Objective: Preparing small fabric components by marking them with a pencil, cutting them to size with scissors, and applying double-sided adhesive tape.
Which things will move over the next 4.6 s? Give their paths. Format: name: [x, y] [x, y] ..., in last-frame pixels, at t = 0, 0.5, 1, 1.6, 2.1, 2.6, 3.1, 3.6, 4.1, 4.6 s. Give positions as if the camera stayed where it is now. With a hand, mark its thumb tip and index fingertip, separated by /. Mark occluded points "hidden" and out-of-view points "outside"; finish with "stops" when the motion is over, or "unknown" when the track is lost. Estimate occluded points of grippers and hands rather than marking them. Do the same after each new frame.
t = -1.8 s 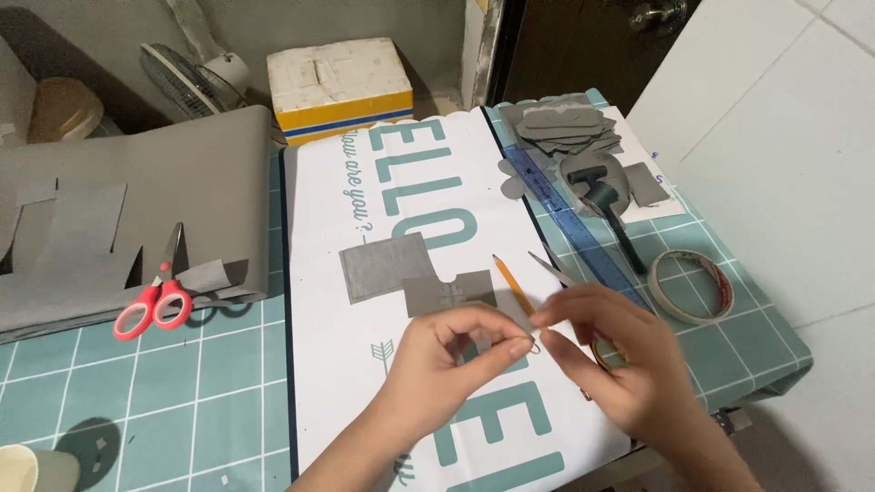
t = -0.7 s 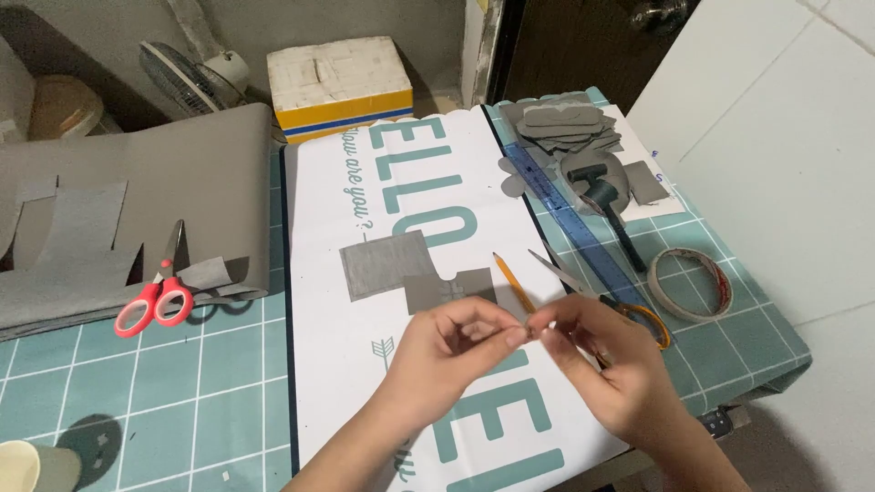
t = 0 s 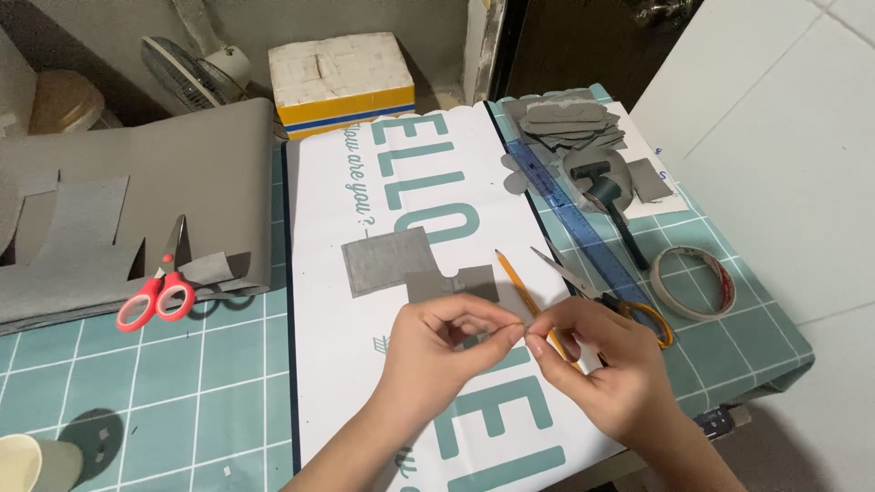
left hand: [520, 332]/[517, 328] [525, 340]/[534, 332] [523, 343]/[519, 338] [522, 343]/[529, 354] [521, 338]/[530, 352] [519, 330]/[529, 340] [517, 331]/[526, 331] stops
right hand: [534, 341]/[539, 339] [544, 344]/[548, 349] [544, 345]/[549, 354] [545, 344]/[549, 354] [547, 343]/[553, 341] [538, 356]/[545, 358] [539, 338]/[543, 338] [537, 349]/[549, 346] [538, 339]/[539, 334] [538, 330]/[543, 333]

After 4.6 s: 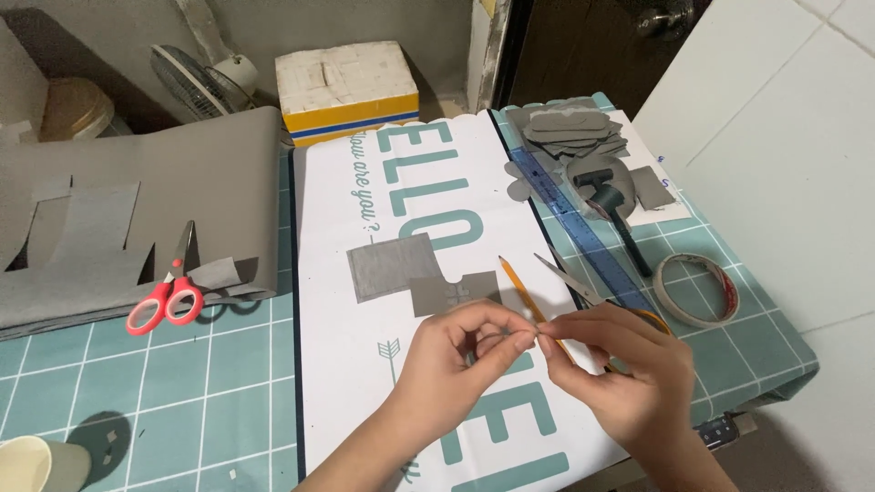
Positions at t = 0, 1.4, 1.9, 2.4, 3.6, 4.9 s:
needle with dark thread: [537, 332] [537, 325] [534, 327] [539, 333] [542, 323] [567, 296]
left hand: [530, 335]/[532, 338] [526, 328]/[528, 333] [528, 334]/[530, 335] [529, 338]/[537, 332] [512, 328]/[523, 318] [503, 318]/[507, 309]
right hand: [544, 335]/[549, 337] [573, 325]/[554, 305] [530, 363]/[540, 326] [547, 344]/[554, 344] [564, 331]/[573, 341] [632, 291]/[616, 291]

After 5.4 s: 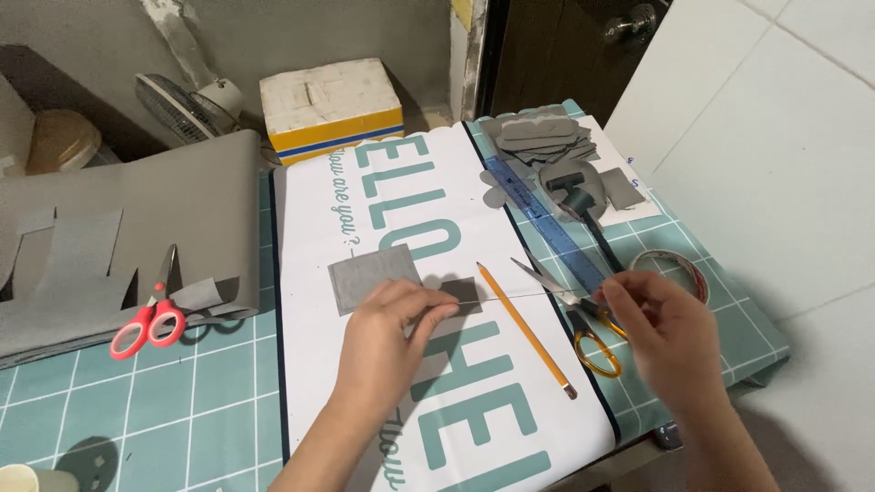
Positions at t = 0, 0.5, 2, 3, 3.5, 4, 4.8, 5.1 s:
needle with dark thread: [533, 294] [529, 301] [496, 372] [580, 412] [582, 396] [533, 338] [523, 348] [514, 346]
gray notched fabric piece with flower: [451, 291] [451, 291] [451, 291] [450, 304] [489, 331] [479, 338] [483, 339] [487, 341]
left hand: [451, 311]/[454, 306] [436, 294]/[440, 296] [511, 390]/[496, 346] [447, 310]/[445, 309] [480, 334]/[485, 321] [481, 334]/[486, 323] [488, 343]/[484, 350] [488, 350]/[490, 332]
right hand: [611, 287]/[599, 297] [592, 312]/[586, 330] [505, 372]/[510, 382] [593, 325]/[607, 365] [580, 333]/[562, 350] [546, 350]/[541, 344] [537, 365]/[536, 359] [531, 364]/[530, 361]

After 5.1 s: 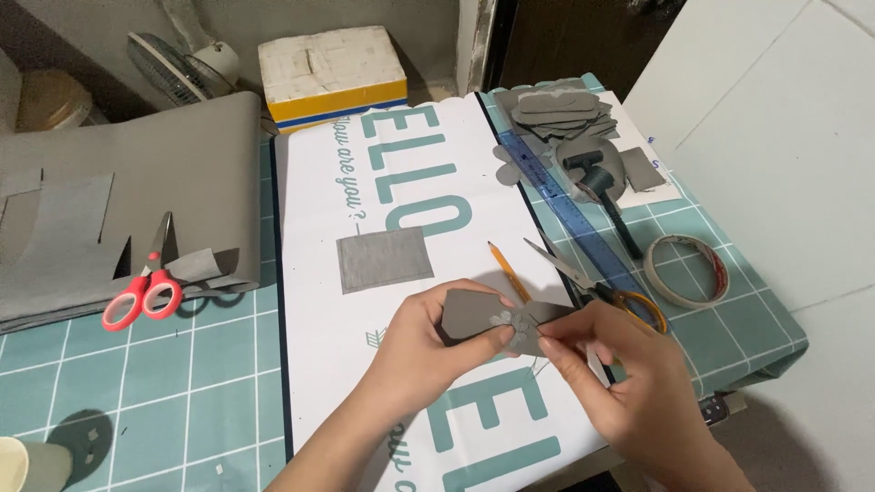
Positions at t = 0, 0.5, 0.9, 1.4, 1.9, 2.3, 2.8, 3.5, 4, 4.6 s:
needle with dark thread: [535, 328] [532, 331] [531, 329] [533, 330] [537, 326] [536, 328] [536, 328] [537, 372] [545, 378] [556, 385]
gray notched fabric piece with flower: [510, 323] [508, 322] [510, 319] [521, 322] [525, 323] [524, 325] [530, 324] [539, 339] [537, 338] [501, 298]
left hand: [508, 332]/[510, 313] [515, 334]/[510, 317] [513, 325]/[511, 315] [516, 327]/[514, 320] [506, 341]/[519, 331] [510, 343]/[520, 331] [508, 347]/[523, 334] [517, 367]/[530, 361] [526, 362]/[532, 362] [497, 308]/[489, 292]
right hand: [552, 348]/[551, 344] [549, 351]/[550, 354] [550, 349]/[557, 360] [548, 347]/[562, 368] [549, 344]/[548, 357] [549, 343]/[550, 357] [546, 341]/[550, 354] [556, 364]/[563, 385] [561, 356]/[569, 332] [579, 334]/[559, 324]

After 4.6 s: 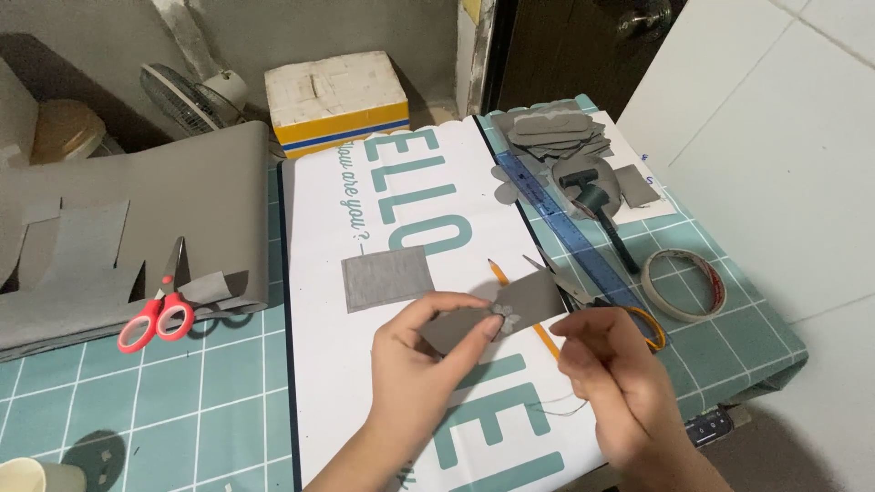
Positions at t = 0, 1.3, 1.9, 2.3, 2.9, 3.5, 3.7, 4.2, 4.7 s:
needle with dark thread: [555, 399] [523, 331] [523, 337] [531, 341] [542, 346] [522, 358] [528, 368] [518, 355] [506, 351]
gray notched fabric piece with flower: [498, 314] [508, 320] [513, 330] [530, 355] [480, 288] [434, 275] [444, 276] [457, 282] [478, 288]
left hand: [495, 324]/[487, 309] [501, 329]/[499, 319] [501, 337]/[502, 334] [495, 370]/[521, 370] [458, 295]/[467, 280] [449, 280]/[430, 265] [447, 277]/[437, 268] [456, 297]/[439, 257] [478, 303]/[461, 261]
right hand: [576, 348]/[556, 338] [536, 355]/[546, 370] [536, 358]/[559, 380] [547, 375]/[568, 397] [561, 314]/[563, 327] [568, 309]/[555, 314] [565, 318]/[554, 322] [538, 339]/[535, 351] [532, 345]/[532, 357]

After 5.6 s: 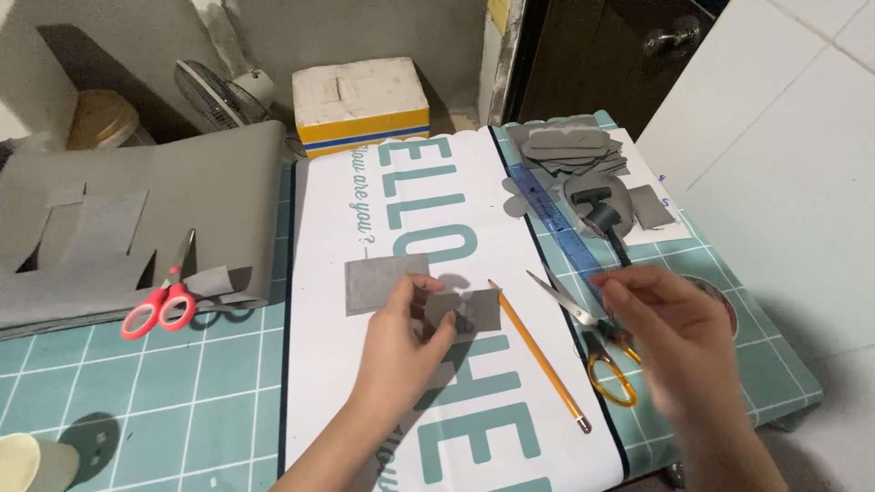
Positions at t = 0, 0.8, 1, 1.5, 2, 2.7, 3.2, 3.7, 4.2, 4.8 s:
needle with dark thread: [591, 284] [528, 318] stops
gray notched fabric piece with flower: [462, 312] [463, 328] [463, 328] [463, 328] [463, 328] [466, 328] [470, 334] stops
small black hammer: [612, 236] [612, 236] [612, 236] [634, 215] [637, 208] [628, 203] [619, 199] [571, 216] [551, 234] [549, 235]
metal pronged stitching chisel: hidden hidden [614, 233] [614, 233] [613, 221] [680, 199] [500, 296] [508, 268] [499, 294] [497, 300]
left hand: [446, 316]/[441, 295] [432, 340]/[430, 308] [445, 336]/[433, 305] [452, 327]/[442, 306] [416, 310]/[424, 291] [452, 379]/[473, 334] [472, 317]/[475, 324] [441, 302]/[450, 316] [446, 345]/[451, 325] [445, 345]/[450, 326]
right hand: [604, 298]/[595, 280] [537, 278]/[546, 263] [616, 243]/[631, 243] [653, 233]/[660, 242] [618, 246]/[640, 232] [709, 205]/[714, 198] [537, 284]/[590, 266] [489, 291]/[511, 276] [487, 310]/[509, 293] [488, 314]/[513, 296]

